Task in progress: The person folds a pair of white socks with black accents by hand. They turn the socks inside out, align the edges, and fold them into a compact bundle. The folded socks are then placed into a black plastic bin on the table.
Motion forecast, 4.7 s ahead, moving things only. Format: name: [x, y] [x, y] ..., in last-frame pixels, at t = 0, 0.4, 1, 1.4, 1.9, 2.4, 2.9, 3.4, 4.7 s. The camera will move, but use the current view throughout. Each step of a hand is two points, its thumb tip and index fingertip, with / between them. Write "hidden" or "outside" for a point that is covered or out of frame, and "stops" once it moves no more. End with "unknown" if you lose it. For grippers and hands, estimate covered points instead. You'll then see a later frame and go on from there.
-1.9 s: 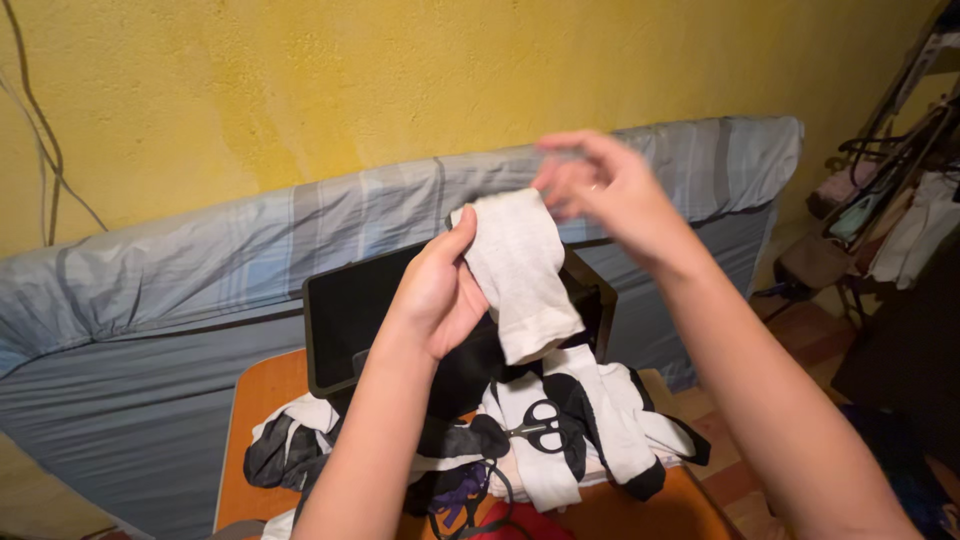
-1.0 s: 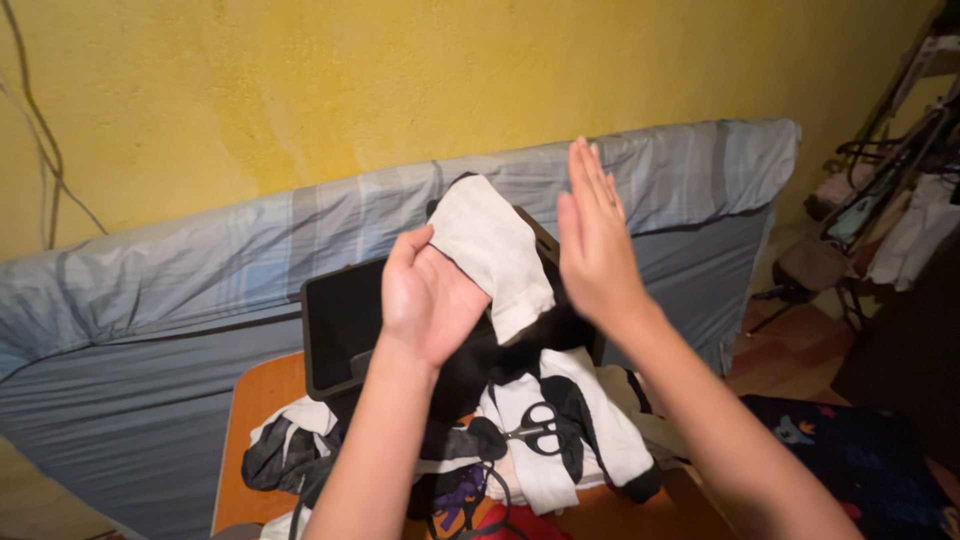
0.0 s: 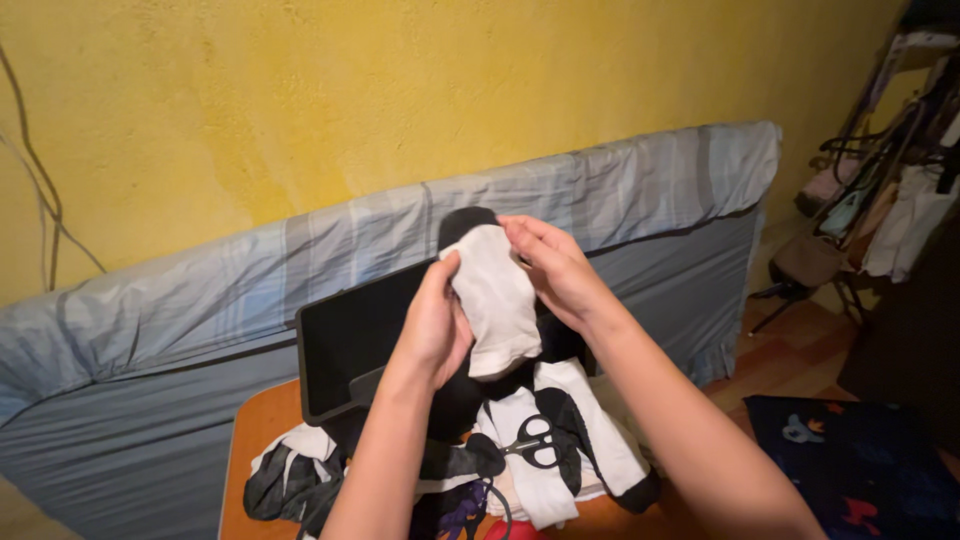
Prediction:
white sock with dark sole and toe: [494, 293] [513, 291] [490, 310] [472, 298] [472, 296] [509, 311] [446, 306] [455, 292] [539, 262]
left hand: [453, 255]/[492, 242] [463, 278]/[454, 250] [434, 259]/[479, 243] [411, 247]/[469, 229] [408, 252]/[466, 228] [496, 301]/[518, 287] [387, 276]/[433, 252] [419, 270]/[421, 234] [503, 270]/[501, 265]
right hand: [515, 227]/[493, 224] [485, 234]/[483, 218] [531, 247]/[526, 189] [524, 274]/[519, 199] [509, 266]/[488, 222] [501, 237]/[510, 246] [519, 320]/[515, 320] [531, 264]/[521, 277] [583, 250]/[579, 221]

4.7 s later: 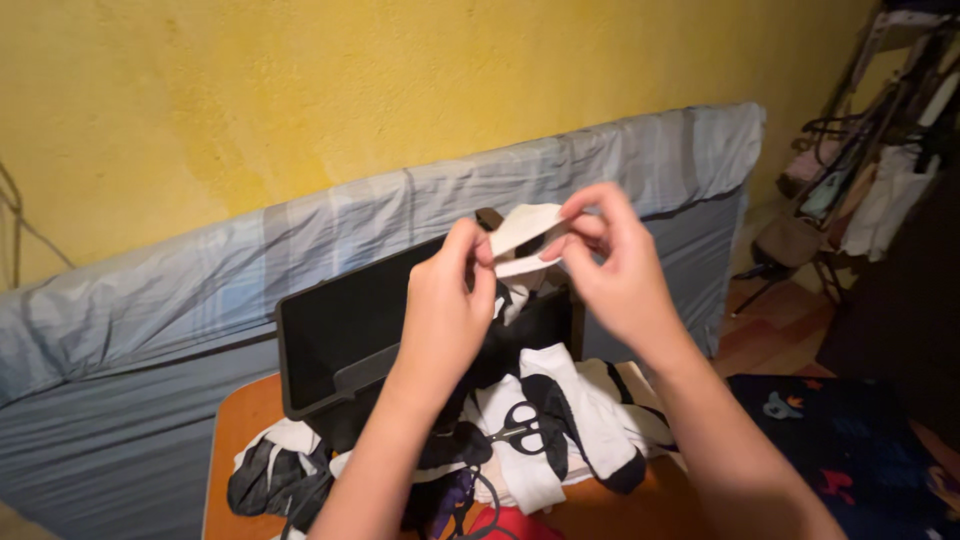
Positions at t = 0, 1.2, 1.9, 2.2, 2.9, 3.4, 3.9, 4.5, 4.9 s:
white sock with dark sole and toe: [521, 252] [518, 251] [517, 246] outside [563, 45] [572, 252] [602, 80] [567, 175] [551, 236]
left hand: [484, 260]/[481, 255] [444, 226]/[423, 199] [503, 185]/[503, 201] [493, 50]/[515, 14] [516, 83]/[520, 71] [542, 228]/[541, 241] [557, 139]/[568, 102] [534, 122]/[536, 137] [531, 217]/[532, 209]
right hand: [566, 239]/[562, 209] [560, 222]/[558, 210] [534, 182]/[530, 192] [640, 59]/[603, 8] [600, 103]/[574, 64] [590, 231]/[579, 246] [613, 135]/[608, 116] [583, 127]/[566, 130] [596, 237]/[579, 236]

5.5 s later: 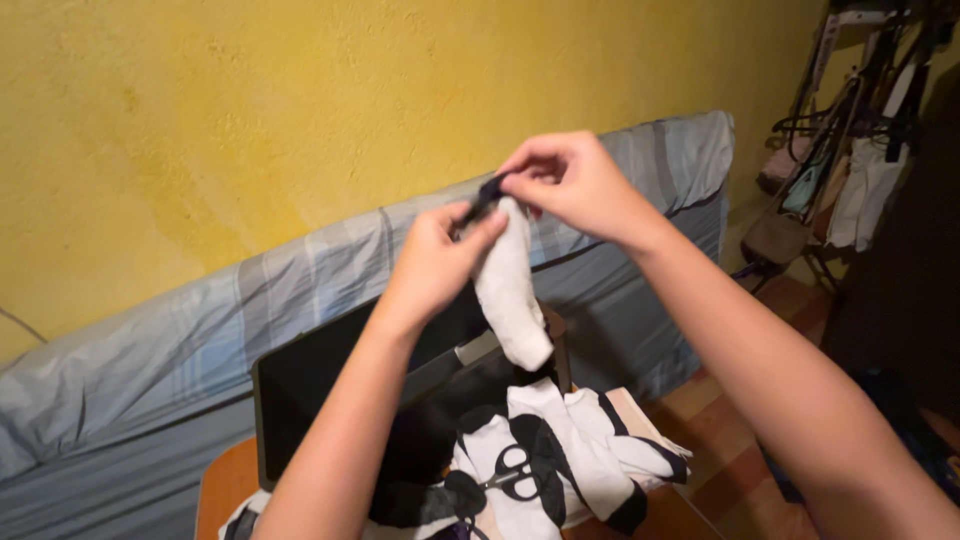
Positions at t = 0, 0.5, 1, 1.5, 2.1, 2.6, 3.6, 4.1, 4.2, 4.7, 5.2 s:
white sock with dark sole and toe: [509, 276] [462, 242] [498, 273] [507, 298] [487, 341] [468, 337] [432, 363] [447, 357] stops
left hand: [503, 221]/[498, 218] [411, 180]/[440, 197] [409, 261]/[359, 224] [502, 329]/[428, 238] [458, 317]/[470, 320] [419, 300]/[428, 297] [386, 315]/[425, 278] [395, 310]/[436, 280] stops
right hand: [509, 185]/[505, 183] [493, 313]/[478, 290] [532, 251]/[484, 242] [517, 278]/[476, 268] [511, 270]/[494, 264] [502, 234]/[491, 219] [444, 308]/[439, 283] [468, 265]/[462, 265] [475, 265]/[470, 258] [456, 300]/[457, 294] [485, 243]/[483, 228]

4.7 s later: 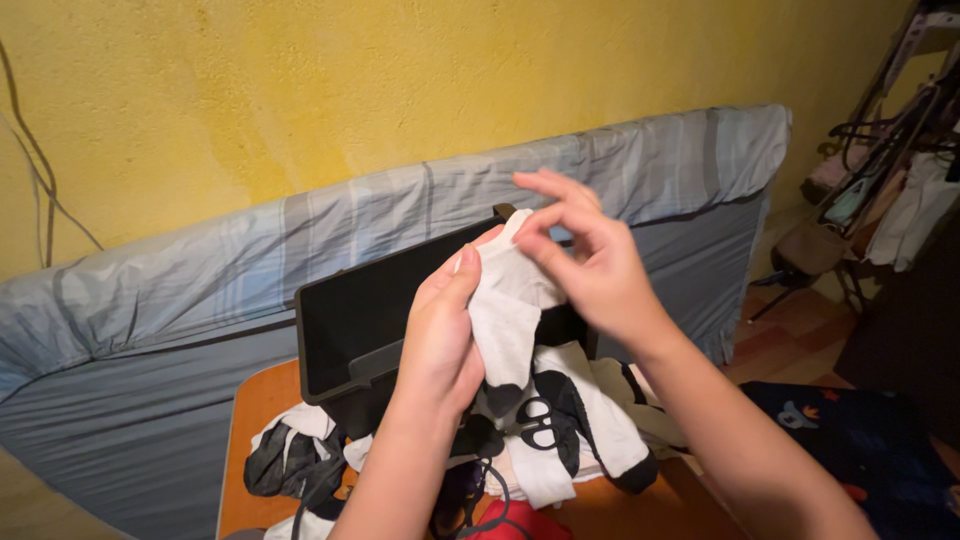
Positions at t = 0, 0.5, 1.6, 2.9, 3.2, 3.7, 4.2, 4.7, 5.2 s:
white sock with dark sole and toe: [509, 303] [507, 302] [502, 271] [495, 253] [530, 331] [547, 280] [463, 304] [481, 298] [475, 294]
left hand: [471, 246]/[512, 225] [466, 249]/[506, 225] [458, 242]/[500, 229] [448, 237]/[501, 212] [534, 237]/[532, 218] [472, 239]/[461, 214] [424, 256]/[475, 243] [402, 238]/[450, 207] [381, 226]/[437, 187]
right hand: [528, 244]/[529, 238] [563, 193]/[562, 179] [550, 246]/[558, 176] [526, 268]/[522, 212] [543, 253]/[521, 221] [541, 229]/[532, 216] [514, 340]/[490, 305] [567, 259]/[578, 195] [557, 268]/[521, 251]

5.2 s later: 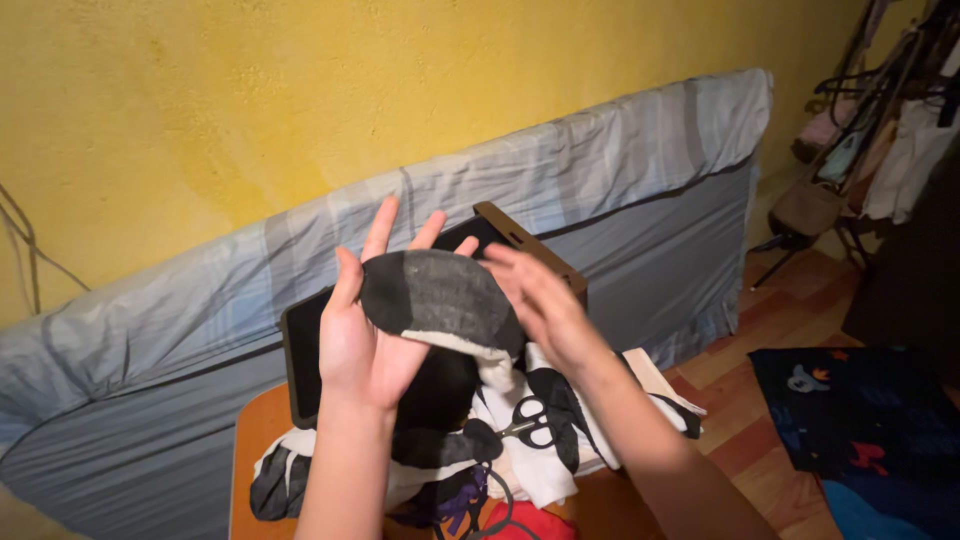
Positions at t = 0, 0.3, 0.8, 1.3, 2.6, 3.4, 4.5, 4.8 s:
white sock with dark sole and toe: [441, 303] [434, 305] [487, 307] [451, 292] [456, 303] [444, 300] [434, 293] [433, 295]
left hand: [334, 245]/[393, 199] [308, 246]/[373, 196] [388, 289]/[392, 259] [429, 273]/[450, 268] [408, 267]/[441, 249] [381, 269]/[411, 242] stops
right hand: [527, 266]/[493, 252] [512, 303]/[479, 303] [538, 232]/[512, 233] [508, 242]/[501, 185] [467, 294]/[468, 272] [503, 271]/[505, 264] [490, 289]/[484, 285] [496, 274]/[491, 272]

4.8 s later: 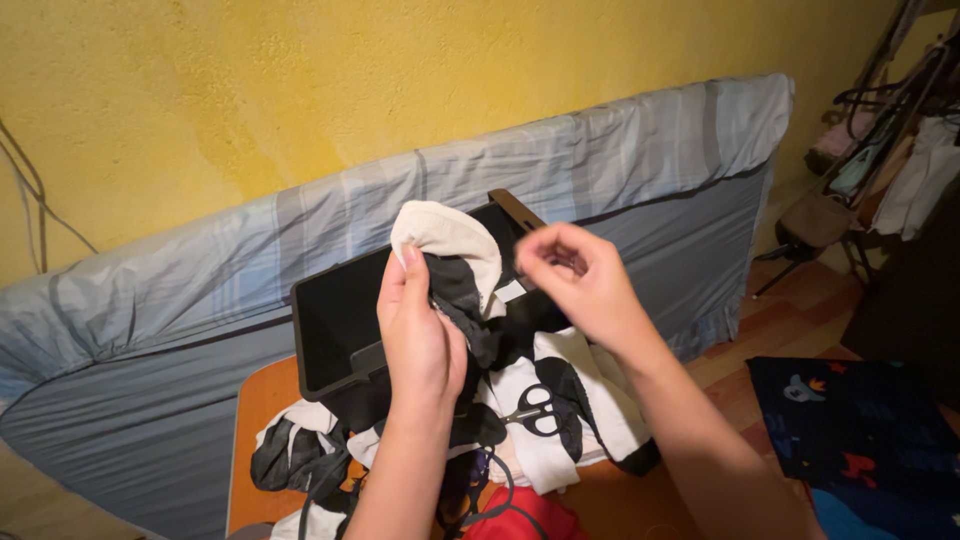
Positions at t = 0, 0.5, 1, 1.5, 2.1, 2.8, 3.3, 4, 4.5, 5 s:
white sock with dark sole and toe: [456, 278] [489, 287] [494, 309] [493, 304] [500, 302] [461, 278] [508, 306] [485, 154] [535, 255] [521, 48]
left hand: [407, 247]/[434, 226] [439, 252]/[468, 238] [456, 253]/[463, 255] [455, 249]/[460, 253] [477, 260]/[492, 241] [396, 245]/[409, 209] [509, 280]/[474, 225] [452, 112]/[457, 109] [506, 242]/[505, 249] [479, 109]/[475, 83]
right hand: [519, 261]/[513, 259] [535, 222]/[520, 229] [517, 269]/[518, 246] [554, 227]/[552, 222] [563, 198]/[557, 174] [505, 353]/[505, 295] [490, 256]/[485, 247] [547, 117]/[510, 96] [560, 234]/[543, 246] [576, 113]/[538, 79]

